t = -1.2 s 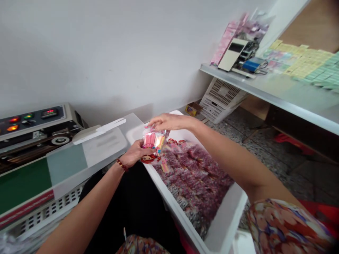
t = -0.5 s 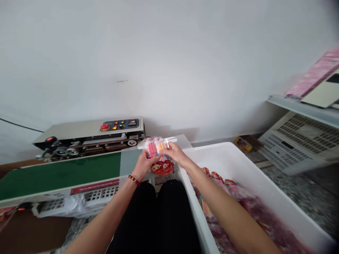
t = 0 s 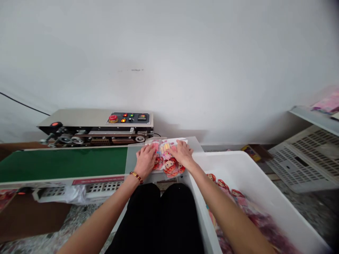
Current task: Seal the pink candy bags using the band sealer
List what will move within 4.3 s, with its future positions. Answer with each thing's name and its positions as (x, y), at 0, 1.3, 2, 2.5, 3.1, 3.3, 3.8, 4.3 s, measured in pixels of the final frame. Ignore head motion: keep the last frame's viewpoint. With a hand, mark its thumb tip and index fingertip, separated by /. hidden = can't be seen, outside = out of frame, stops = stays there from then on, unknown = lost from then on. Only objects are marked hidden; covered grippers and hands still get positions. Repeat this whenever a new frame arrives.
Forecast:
pink candy bag: hidden (150, 154) (97, 158) (97, 158) hidden hidden hidden hidden
pink candy bag: hidden hidden (143, 150) (132, 152) (80, 152) (80, 152) (80, 152) hidden
pink candy bag: hidden hidden hidden hidden (144, 155) (130, 156) (82, 158) (82, 158)
pink candy bag: hidden hidden hidden hidden hidden hidden (155, 156) (122, 156)
left hand: (155, 153)/(157, 148) (151, 159)/(154, 150) (147, 159)/(150, 152) (134, 160)/(137, 152) (146, 159)/(149, 151) (129, 160)/(132, 152) (153, 158)/(155, 150) (126, 156)/(129, 148)
right hand: (170, 149)/(176, 141) (156, 153)/(152, 149) (155, 152)/(152, 150) (159, 155)/(155, 150) (167, 155)/(162, 150) (162, 155)/(158, 151) (165, 153)/(159, 149) (154, 154)/(152, 149)

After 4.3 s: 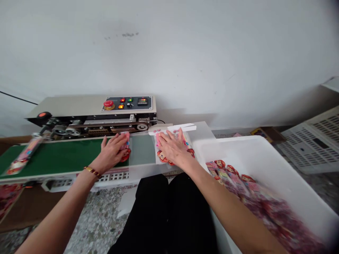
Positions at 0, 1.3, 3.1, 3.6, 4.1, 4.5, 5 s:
bunch of pink candy bags: (172, 147) (182, 143) hidden hidden hidden hidden hidden
pink candy bag: hidden hidden (222, 193) (222, 193) (222, 193) (223, 194) (255, 195)
left hand: (128, 146)/(131, 138) (149, 149)/(152, 140) (143, 148)/(144, 140) unknown
right hand: (160, 143)/(156, 137) (175, 145)/(171, 140) (219, 162)/(214, 155) (261, 202)/(255, 193) (224, 200)/(225, 203) (225, 203)/(226, 196) (258, 187)/(248, 177)

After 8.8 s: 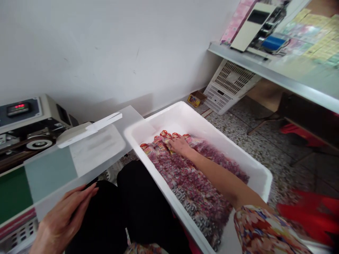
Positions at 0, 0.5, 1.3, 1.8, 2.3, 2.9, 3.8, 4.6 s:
bunch of pink and yellow candy bags: (169, 143) (171, 144) (180, 148) (114, 133) (104, 139) (101, 145) (100, 140) (99, 143)
pink candy bag: hidden hidden hidden hidden hidden (61, 162) outside hidden
pink candy bag: hidden hidden hidden hidden hidden hidden (75, 156) outside
right hand: (171, 147)/(169, 144) (174, 148)/(171, 147) (183, 137)/(178, 142) (111, 134)/(111, 129) (103, 131)/(111, 118) (91, 145)/(89, 141) (77, 153)/(75, 147) (73, 151)/(70, 145)

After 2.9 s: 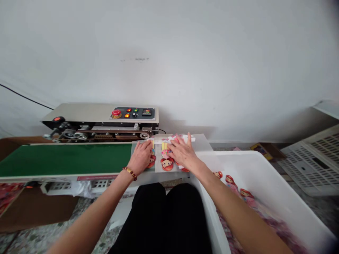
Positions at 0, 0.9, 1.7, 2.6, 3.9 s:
bunch of pink and yellow candy bags: (174, 155) (177, 151) (175, 153) (180, 154) (181, 150)
pink candy bag: (151, 154) (68, 154) hidden hidden hidden
pink candy bag: hidden (125, 151) (50, 154) hidden hidden
pink candy bag: hidden (158, 154) (111, 154) (111, 154) hidden
pink candy bag: hidden hidden (160, 155) (91, 154) hidden
pink candy bag: hidden hidden hidden (154, 153) (36, 154)
left hand: (150, 151)/(153, 144) (141, 152)/(145, 147) (150, 154)/(154, 148) (155, 154)/(158, 147) (157, 154)/(160, 147)
right hand: (169, 152)/(168, 147) (160, 153)/(159, 147) (159, 151)/(158, 144) (174, 152)/(172, 145) (173, 151)/(169, 144)

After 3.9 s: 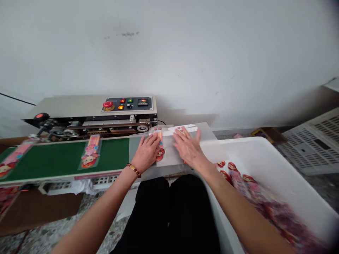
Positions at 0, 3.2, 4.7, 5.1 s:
left hand: (158, 147)/(160, 139) (170, 193)/(178, 181) (176, 196)/(184, 185) (201, 195)/(214, 190)
right hand: (174, 142)/(169, 135) (214, 162)/(210, 160) (220, 184)/(213, 173) (224, 173)/(219, 165)

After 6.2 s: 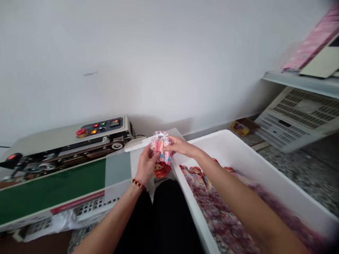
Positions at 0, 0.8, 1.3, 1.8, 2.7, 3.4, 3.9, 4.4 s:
bunch of pink candy bags: (161, 153) (148, 158) (145, 160) (150, 158) (135, 162) (135, 162) (145, 160) (141, 159)
pink candy bag: hidden (132, 159) (111, 167) (50, 184) hidden hidden hidden hidden
pink candy bag: hidden hidden hidden (133, 159) (113, 168) (120, 172) (130, 160) (93, 169)
left hand: (160, 151)/(158, 143) (136, 160)/(135, 151) (112, 167)/(114, 159) (135, 163)/(136, 153) (110, 155)/(111, 157) (115, 153)/(118, 154) (131, 162)/(133, 154) (105, 166)/(109, 160)
right hand: (161, 148)/(160, 144) (141, 146)/(139, 145) (133, 152)/(135, 150) (140, 147)/(139, 148) (120, 146)/(119, 151) (123, 145)/(121, 148) (134, 141)/(134, 141) (135, 153)/(135, 152)

